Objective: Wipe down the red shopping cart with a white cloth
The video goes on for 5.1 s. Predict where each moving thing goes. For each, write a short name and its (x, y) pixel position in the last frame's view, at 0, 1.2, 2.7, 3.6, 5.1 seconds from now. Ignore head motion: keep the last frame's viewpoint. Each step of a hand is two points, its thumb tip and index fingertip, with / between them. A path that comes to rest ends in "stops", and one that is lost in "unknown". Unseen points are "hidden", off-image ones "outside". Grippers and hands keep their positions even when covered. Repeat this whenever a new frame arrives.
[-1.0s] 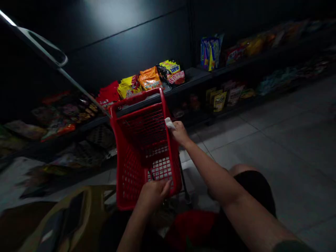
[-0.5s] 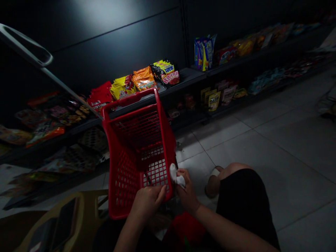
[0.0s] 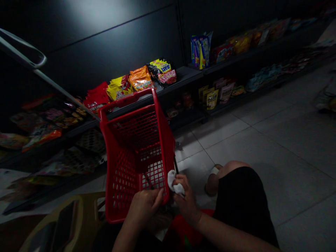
red shopping cart: (137, 155) (141, 154) (143, 151) (152, 149) (139, 160)
white cloth: (175, 183) (177, 160) (174, 154) (186, 149) (174, 135)
left hand: (161, 190)/(159, 204) (170, 182)/(162, 161) (166, 188)/(162, 165) (159, 201)/(160, 176) (161, 182)/(160, 164)
right hand: (173, 189)/(170, 182) (177, 167)/(176, 162) (174, 163)/(173, 156) (187, 149)/(188, 143) (174, 139)/(174, 131)

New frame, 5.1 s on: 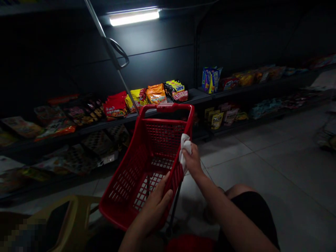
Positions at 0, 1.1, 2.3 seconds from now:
red shopping cart: (151, 167) (153, 165) (156, 157)
white cloth: (185, 148) (189, 152) (171, 218)
right hand: (185, 152)/(185, 145) (188, 157)/(189, 150) (171, 208)/(169, 199)

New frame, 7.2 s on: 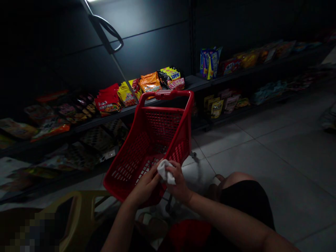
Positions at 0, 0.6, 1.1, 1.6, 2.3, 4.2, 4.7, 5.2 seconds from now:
red shopping cart: (153, 148) (154, 150) (150, 151) (148, 152) (148, 154) (149, 151) (150, 150) (151, 149)
white cloth: (166, 172) (170, 158) (166, 155) (182, 131) (179, 133) hidden hidden hidden
left hand: (161, 174)/(164, 162) (157, 177)/(161, 165) (155, 166)/(158, 162) (155, 167)/(158, 162) (152, 170)/(154, 163) stops
right hand: (167, 179)/(167, 167) (174, 161)/(168, 151) (172, 159)/(167, 149) (185, 137)/(182, 129) (185, 136)/(180, 128) unknown

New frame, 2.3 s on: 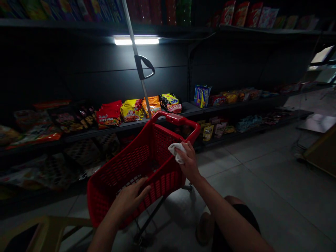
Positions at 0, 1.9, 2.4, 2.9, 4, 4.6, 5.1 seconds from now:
white cloth: (177, 151) hidden hidden hidden (179, 147) (192, 145) (189, 156)
left hand: (148, 186)/(150, 180) (149, 186)/(149, 180) (149, 185)/(149, 180) (149, 186)/(150, 179) (147, 188)/(150, 184) (141, 192)/(145, 190) (138, 190)/(141, 195)

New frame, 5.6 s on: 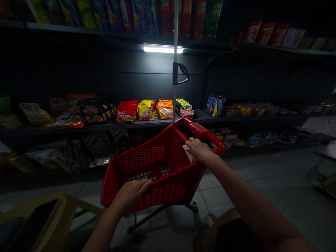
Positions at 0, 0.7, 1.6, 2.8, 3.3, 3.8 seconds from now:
red shopping cart: (160, 168) (163, 169) (179, 165) (155, 191) (160, 189) (163, 191)
white cloth: (188, 152) (184, 178) (186, 177) (163, 244) (154, 237) (172, 242)
left hand: (150, 182)/(151, 189) (146, 183)/(143, 193) (135, 174)/(142, 163) (129, 194)/(118, 172) (133, 190)/(125, 169) (135, 186)/(130, 170)
right hand: (190, 148)/(188, 146) (189, 183)/(180, 178) (188, 179)/(185, 177) (138, 229)/(139, 222) (158, 231)/(154, 228) (147, 237)/(149, 227)

